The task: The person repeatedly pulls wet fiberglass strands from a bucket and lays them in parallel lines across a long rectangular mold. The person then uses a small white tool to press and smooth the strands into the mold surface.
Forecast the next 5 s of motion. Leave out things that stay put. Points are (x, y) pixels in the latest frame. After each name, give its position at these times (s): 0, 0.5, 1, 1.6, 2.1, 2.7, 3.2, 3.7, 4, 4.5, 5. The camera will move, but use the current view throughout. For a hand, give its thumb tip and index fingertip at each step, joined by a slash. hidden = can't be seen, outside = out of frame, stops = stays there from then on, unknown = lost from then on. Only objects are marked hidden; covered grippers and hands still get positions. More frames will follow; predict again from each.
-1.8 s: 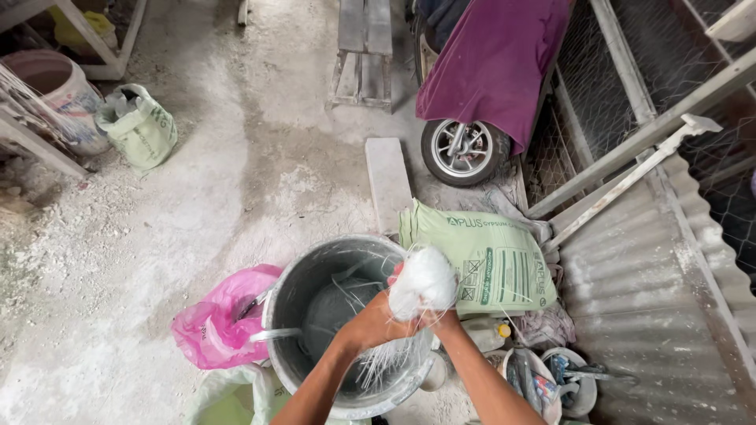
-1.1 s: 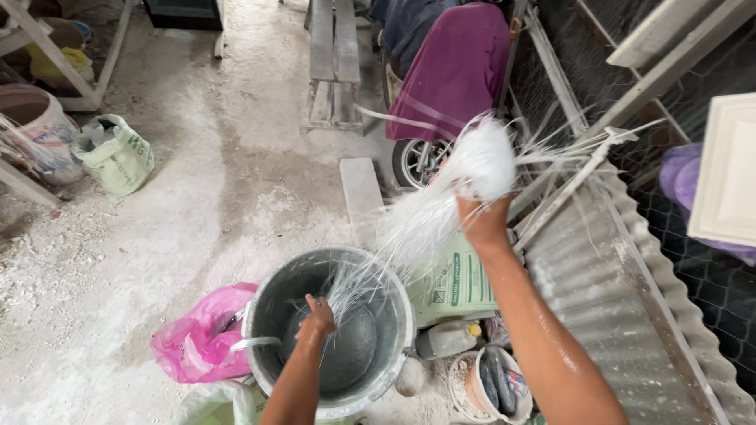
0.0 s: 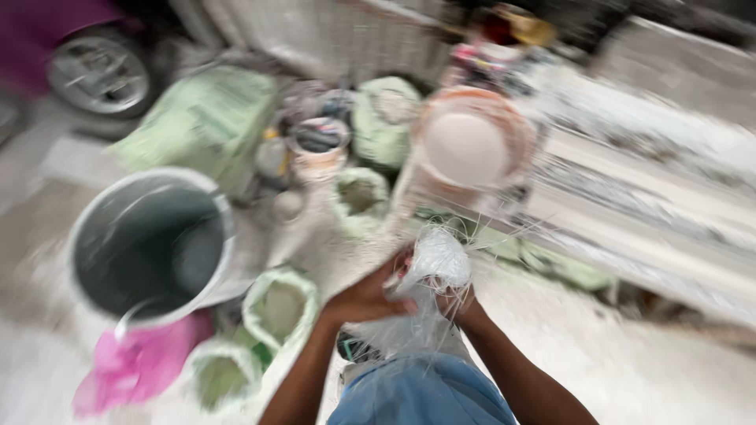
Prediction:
bundle of white fiberglass strands: (431, 274) (655, 305) outside outside (729, 273) outside outside outside outside outside outside
left hand: (407, 295)/(395, 247) (592, 305)/(581, 287) (538, 187)/(538, 188) (567, 200)/(561, 201) (517, 197)/(508, 186) (515, 200)/(509, 183) (574, 225)/(565, 225) (628, 254)/(633, 253) (573, 233)/(564, 220) (593, 240)/(577, 242) (651, 262)/(653, 260)
right hand: (425, 265)/(419, 240) (691, 299)/(681, 283) outside outside (749, 265)/(755, 258) outside outside outside outside outside outside

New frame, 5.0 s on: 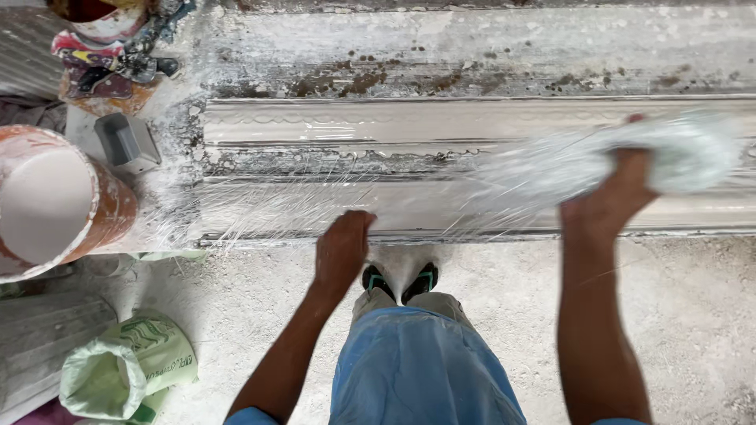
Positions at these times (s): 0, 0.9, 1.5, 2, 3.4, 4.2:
bundle of white fiberglass strands: (617, 156) (580, 207) (619, 187) (682, 177) (751, 184) outside
left hand: (362, 223)/(367, 217) (465, 239)/(460, 224) (524, 239)/(511, 215) (483, 214)/(467, 202) (585, 233)/(593, 231) (566, 217)/(536, 209)
right hand: (629, 146)/(624, 132) (601, 187)/(613, 170) (643, 167)/(634, 155) (708, 158)/(696, 143) outside outside

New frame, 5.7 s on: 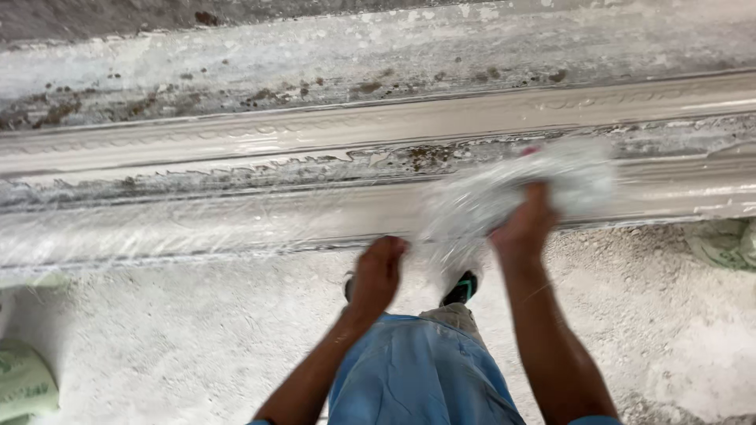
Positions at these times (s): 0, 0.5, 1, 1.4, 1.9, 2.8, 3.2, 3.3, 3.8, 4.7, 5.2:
bundle of white fiberglass strands: (522, 191) (548, 184) (564, 192) (686, 137) (630, 177) (687, 154) (565, 197) (638, 181) (610, 200) outside outside
left hand: (393, 248)/(398, 245) (480, 245)/(475, 237) (448, 229)/(439, 222) (343, 219)/(339, 219) (447, 242)/(454, 234) (322, 225)/(318, 226) (449, 244)/(452, 231) (464, 242)/(469, 236) (528, 240)/(526, 235) (526, 218)/(504, 210) (544, 220)/(523, 206)
right hand: (539, 180)/(533, 171) (570, 168)/(557, 159) (593, 167)/(584, 156) (713, 121)/(694, 125) (649, 159)/(632, 138) (713, 142)/(684, 149) (595, 176)/(575, 163) (662, 164)/(647, 147) (647, 173)/(625, 168) outside outside

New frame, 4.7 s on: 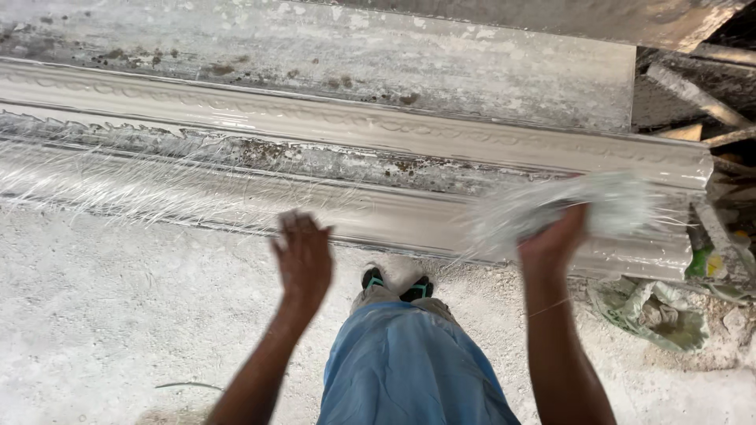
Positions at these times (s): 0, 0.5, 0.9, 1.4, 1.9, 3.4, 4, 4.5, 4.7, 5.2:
bundle of white fiberglass strands: (565, 205) (625, 223) (618, 242) (606, 259) (622, 249) (740, 272) (729, 270) outside outside outside
left hand: (336, 230)/(322, 218) (361, 237)/(349, 218) (420, 251)/(426, 247) (460, 270)/(465, 268) (529, 291)/(533, 279) (562, 268)/(547, 252) (630, 285)/(613, 268) (639, 281)/(621, 262) (671, 287)/(662, 278) (700, 290)/(688, 277)
right hand: (573, 191)/(552, 189) (626, 208)/(601, 204) (633, 239)/(615, 217) (626, 249)/(611, 227) (661, 241)/(637, 221) outside/(749, 254) outside/(748, 259) outside outside outside

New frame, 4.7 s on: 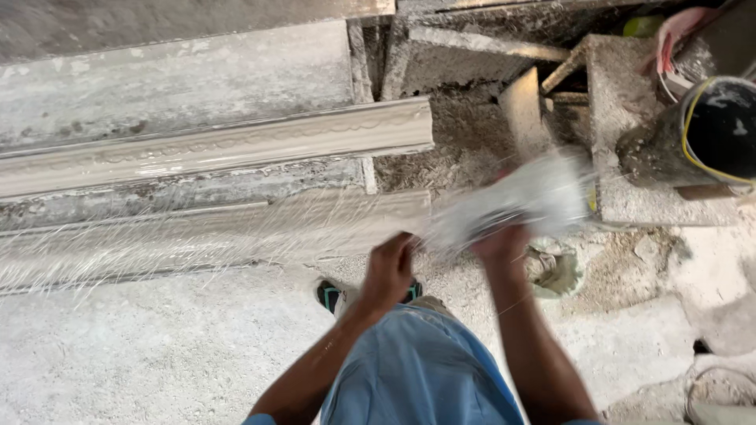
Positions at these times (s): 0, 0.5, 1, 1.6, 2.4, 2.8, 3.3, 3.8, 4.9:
bundle of white fiberglass strands: (514, 207) (499, 214) (681, 209) (640, 173) (451, 131) (346, 117) (38, 149) outside outside
left hand: (413, 245)/(412, 237) (432, 242)/(428, 231) (375, 230)/(363, 233) (404, 211)/(401, 211) (289, 241)/(298, 233) (87, 230)/(90, 236) outside outside outside
right hand: (556, 194)/(532, 162) (549, 208)/(522, 190) (702, 202)/(680, 190) (630, 173)/(610, 162) (446, 120)/(439, 109) (345, 106)/(332, 100) (22, 129)/(25, 145) outside outside

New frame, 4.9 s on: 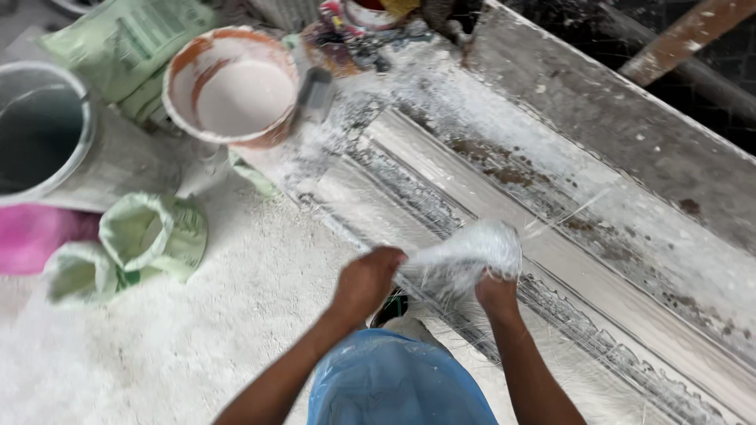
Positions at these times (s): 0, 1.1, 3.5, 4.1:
bundle of white fiberglass strands: (470, 254) (615, 244) (550, 230) (638, 256)
left hand: (397, 259)/(403, 257) (398, 131)/(406, 134) (456, 187)/(453, 189) (514, 223)/(509, 201)
right hand: (485, 244)/(482, 237) (619, 258)/(600, 240) (561, 233)/(577, 225) (669, 257)/(658, 223)

